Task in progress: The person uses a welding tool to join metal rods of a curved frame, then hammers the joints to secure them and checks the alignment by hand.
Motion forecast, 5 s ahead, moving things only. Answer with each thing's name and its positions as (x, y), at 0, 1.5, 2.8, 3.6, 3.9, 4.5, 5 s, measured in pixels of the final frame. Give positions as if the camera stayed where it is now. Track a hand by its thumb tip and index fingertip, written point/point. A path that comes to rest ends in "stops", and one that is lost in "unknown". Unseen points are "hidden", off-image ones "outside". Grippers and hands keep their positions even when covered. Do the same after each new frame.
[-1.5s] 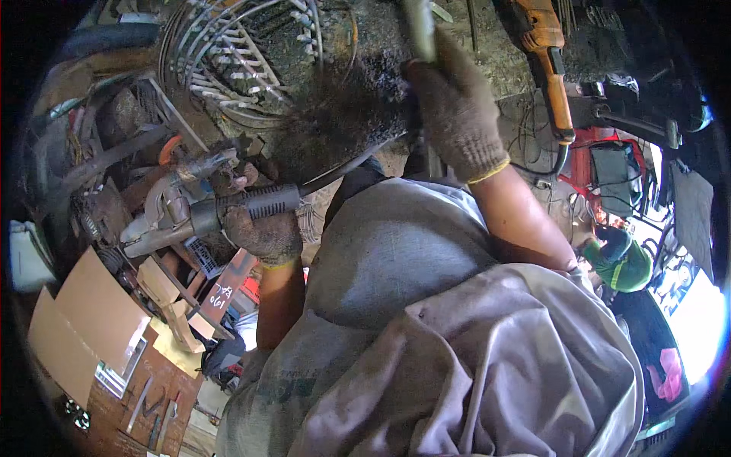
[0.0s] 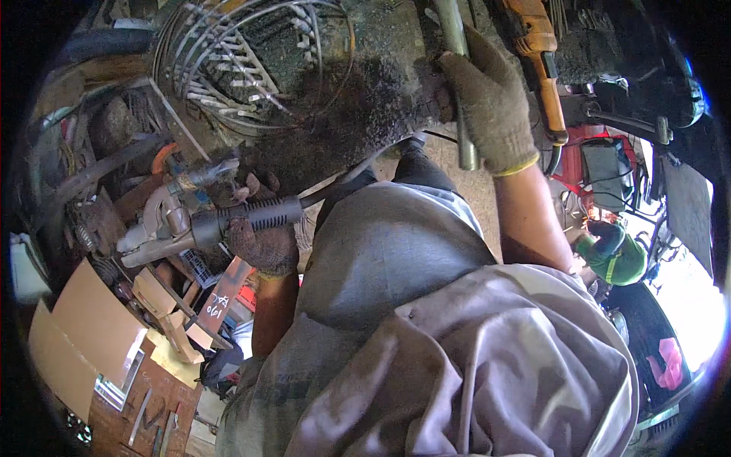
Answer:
welding electrode holder: (194, 226) (218, 252) (225, 259) (237, 293) (237, 294) (209, 217) (219, 195)
metal-handled hammer: (455, 51) (423, 55) (390, 29) (435, 34) outside (456, 17) (456, 17)
thin metal rod: (185, 126) (190, 139) (190, 144) (201, 186) (197, 177) (244, 92) (281, 124)
left hand: (233, 231)/(230, 194) (271, 232)/(249, 197) (279, 247)/(255, 209) (287, 270)/(267, 236) (290, 274)/(268, 243) (271, 243)/(252, 201) (269, 243)/(262, 214)
right hand: (443, 58)/(444, 40) (479, 69)/(452, 44) (433, 30)/(408, 15) (480, 55)/(449, 23) (465, 15)/outside (291, 148)/(283, 127) (255, 138)/(253, 118)

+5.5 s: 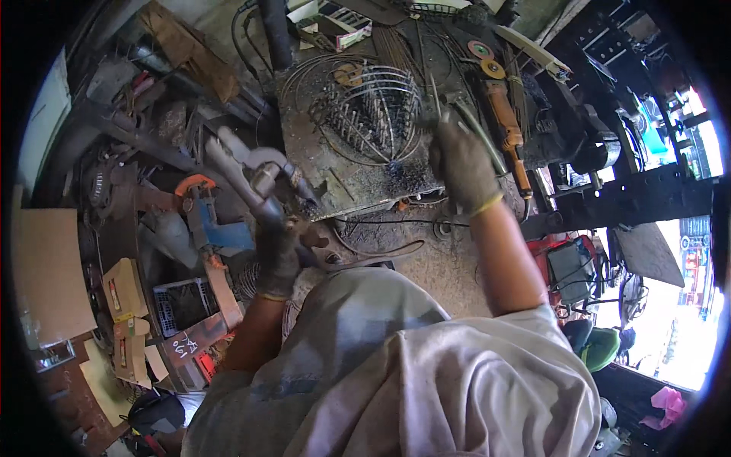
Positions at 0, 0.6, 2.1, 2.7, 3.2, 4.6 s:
welding electrode holder: (256, 189) (244, 188) (298, 114) (323, 123) (322, 121) (314, 114)
thin metal rod: (436, 103) (424, 129) (360, 108) (357, 105) (359, 111) (354, 113)
left hand: (293, 224)/(290, 212) (270, 224)/(260, 220) (295, 139)/(302, 131) (312, 151)/(317, 137) (313, 150)/(316, 136) (306, 143)/(317, 130)
right hand: (441, 131)/(432, 124) (435, 172)/(429, 155) (385, 138)/(389, 130) (379, 132)/(386, 129) (385, 140)/(390, 135) (373, 148)/(380, 140)

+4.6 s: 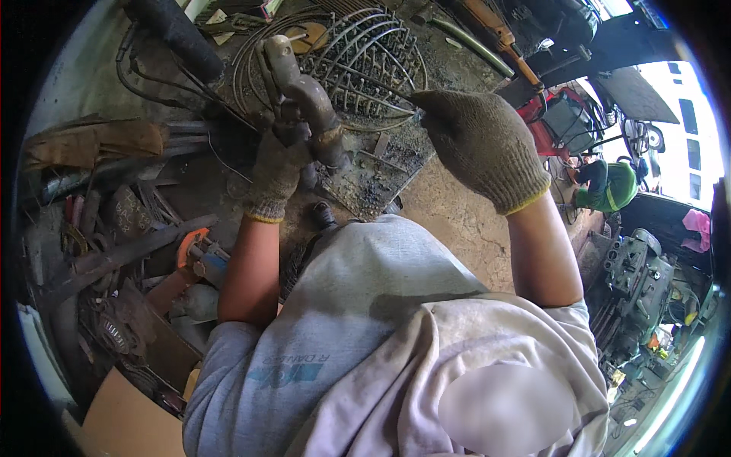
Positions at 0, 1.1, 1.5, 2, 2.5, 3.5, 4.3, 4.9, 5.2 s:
welding electrode holder: (297, 103) (269, 118) (268, 154) (262, 193) (278, 144) (297, 131) (309, 132) stops
left hand: (312, 141)/(308, 118) (295, 165)/(290, 132) (291, 184)/(284, 165) (278, 201)/(277, 190) (285, 179)/(287, 161) (293, 159)/(309, 148) (297, 151)/(311, 138) stops

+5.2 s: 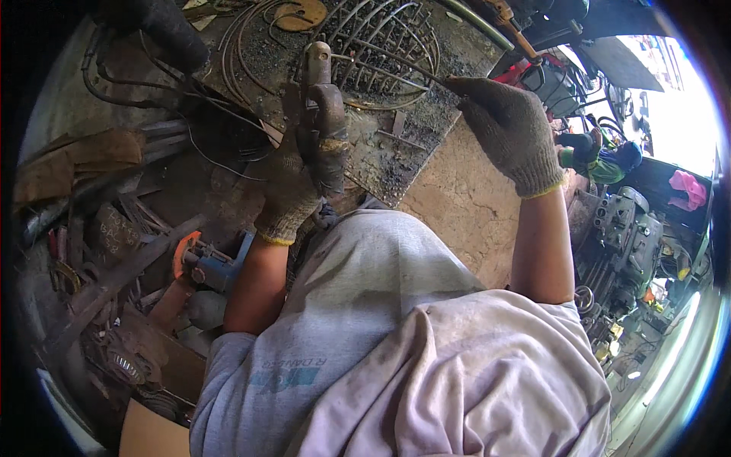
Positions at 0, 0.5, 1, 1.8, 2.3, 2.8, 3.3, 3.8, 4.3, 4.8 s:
welding electrode holder: (322, 114) (319, 114) (322, 110) (302, 117) (320, 115) (323, 114) (325, 114) (304, 121) (313, 119) (317, 119)
thin metal rod: (405, 63) (411, 66) (423, 67) (406, 64) (408, 65) (409, 64) (411, 65) (410, 69) (406, 65) (407, 64)
left hand: (312, 139)/(323, 121) (334, 156)/(329, 145) (321, 154)/(316, 148) (287, 130)/(307, 141) (290, 118)/(312, 129) (321, 141)/(324, 122) (300, 135)/(323, 125) (292, 142)/(315, 140) (287, 129)/(309, 143) (327, 160)/(306, 132)

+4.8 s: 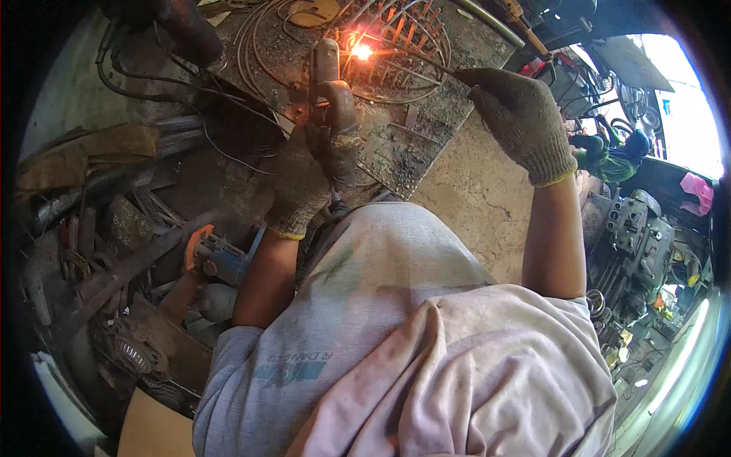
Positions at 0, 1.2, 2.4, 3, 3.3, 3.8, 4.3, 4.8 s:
welding electrode holder: (332, 111) hidden (295, 127) (284, 137) (266, 147) (269, 146) stops
thin metal rod: (418, 57) hidden (420, 55) (418, 61) (407, 89) (396, 92) stops
left hand: (342, 150)/(321, 123) (343, 139)/(331, 116) (280, 139)/(299, 142) (265, 154)/(291, 146) (276, 175)/(274, 153) (278, 172)/(275, 155) (288, 176)/(275, 158) (292, 173)/(279, 153)
right hand: (473, 91)/(461, 75) (482, 90)/(471, 76) (475, 90)/(464, 75) (492, 102)/(478, 78) (487, 135)/(467, 110) (462, 139)/(448, 116) (456, 135)/(441, 112) (462, 132)/(447, 111)

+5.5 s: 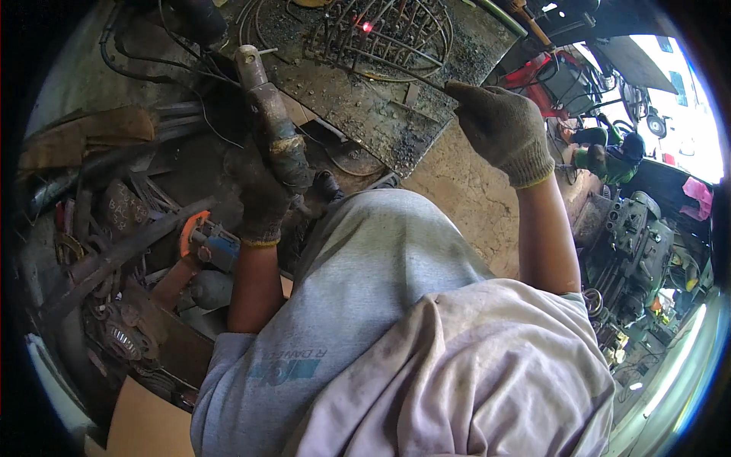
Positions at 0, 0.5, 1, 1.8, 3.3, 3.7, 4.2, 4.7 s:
welding electrode holder: (271, 117) (245, 121) (206, 152) (229, 133) (229, 109) (233, 108) (222, 110) (229, 111)
metal-handled hammer: (496, 11) (496, 11) (496, 11) (504, 70) (384, 122) (369, 117) (389, 126) (378, 132)
thin metal rod: (400, 67) (378, 99) (298, 158) (256, 142) (245, 128) stops
left hand: (284, 148)/(277, 129) (294, 163)/(276, 134) (254, 160)/(239, 135) (247, 150)/(245, 131) (238, 135)/(235, 115) (242, 143)/(240, 120) (236, 143)/(238, 125) (243, 132)/(244, 117)
right hand: (461, 108)/(450, 88) (432, 143)/(418, 121) (456, 39)/(454, 25) (497, 75)/(493, 76) (372, 125)/(366, 129) (371, 122)/(367, 124) (382, 144)/(386, 135) (394, 154)/(400, 129)

